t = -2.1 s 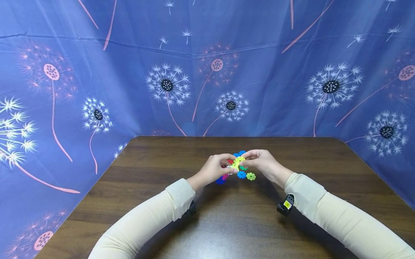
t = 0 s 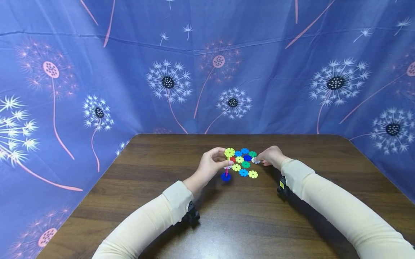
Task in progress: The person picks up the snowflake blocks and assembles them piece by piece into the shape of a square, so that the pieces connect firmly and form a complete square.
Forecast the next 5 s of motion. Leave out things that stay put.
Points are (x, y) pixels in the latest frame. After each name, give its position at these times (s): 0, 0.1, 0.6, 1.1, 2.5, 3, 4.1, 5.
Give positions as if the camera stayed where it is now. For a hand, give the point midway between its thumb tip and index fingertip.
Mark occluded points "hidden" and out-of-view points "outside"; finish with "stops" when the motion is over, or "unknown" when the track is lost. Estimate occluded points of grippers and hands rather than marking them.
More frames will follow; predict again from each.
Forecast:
white snowflake block: (255, 160) (255, 161) (254, 162) (255, 162) (245, 161) (243, 161) (240, 163) (239, 162)
right hand: (261, 160) (260, 161) (259, 163) (260, 164) (250, 163) (247, 162) stops

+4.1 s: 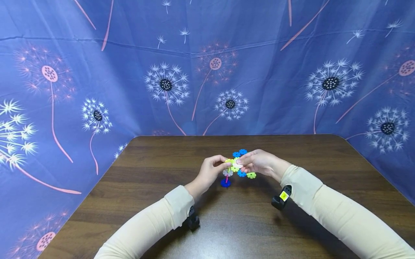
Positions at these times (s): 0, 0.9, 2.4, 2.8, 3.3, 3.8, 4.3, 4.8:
right hand: (241, 164) (242, 162) (258, 152) (257, 151) (255, 155) stops

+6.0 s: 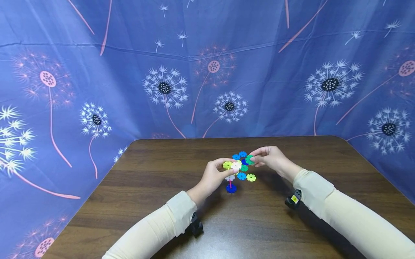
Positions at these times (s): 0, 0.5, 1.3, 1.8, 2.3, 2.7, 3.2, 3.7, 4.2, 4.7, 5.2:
green snowflake block: (250, 160) (244, 165) (242, 164) stops
right hand: (255, 159) (251, 164) (248, 167) (247, 167) (249, 165) (259, 154) (260, 152) (251, 150) (246, 153) stops

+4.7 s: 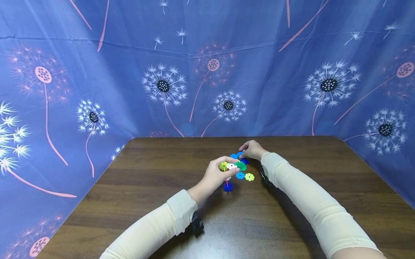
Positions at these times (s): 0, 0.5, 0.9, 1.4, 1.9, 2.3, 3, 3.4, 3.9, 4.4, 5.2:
light blue snowflake block: (241, 154) (240, 154) (241, 154) (241, 156) (244, 158) (246, 162) (246, 167) stops
right hand: (244, 154) (244, 155) (245, 155) (246, 155) (248, 157) (249, 161) (252, 165) stops

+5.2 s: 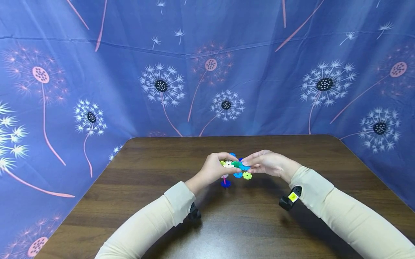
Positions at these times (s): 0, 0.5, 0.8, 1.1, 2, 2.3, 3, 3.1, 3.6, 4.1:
green snowflake block: (236, 164) (233, 164) (233, 165) (231, 164) (229, 163) stops
light blue snowflake block: (244, 168) (242, 167) (241, 168) (239, 165) (237, 164) stops
right hand: (247, 164) (245, 164) (244, 164) (246, 157) (249, 155) (246, 159) (246, 162) (246, 162) (249, 160) (250, 157)

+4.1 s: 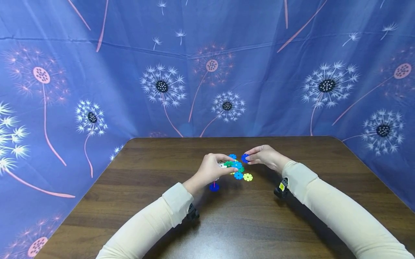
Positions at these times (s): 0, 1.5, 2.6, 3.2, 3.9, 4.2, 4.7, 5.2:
chain of interlocked snowflake blocks: (223, 168) (222, 169) (223, 170) (220, 179) (223, 181) (221, 182) (222, 182) (223, 186)
white snowflake block: (222, 165) (222, 167) (223, 168) hidden hidden (216, 175) (218, 177) (219, 183)
green snowflake block: (228, 164) (228, 165) (228, 166) (229, 164) (227, 164) (226, 167) (224, 172) (222, 177)
light blue snowflake block: (237, 165) (237, 166) (237, 167) (238, 166) (235, 163) (228, 163) (225, 165) hidden
dark blue snowflake block: (245, 158) (243, 166) (243, 167) (243, 165) (238, 161) (231, 159) (227, 161) (223, 163)
left hand: (241, 167) (241, 167) (242, 169) (245, 167) (243, 164) (236, 163) (232, 165) (229, 168)
right hand: (251, 158) (248, 166) (248, 166) (248, 163) (246, 157) (250, 156) (253, 165) (252, 178)

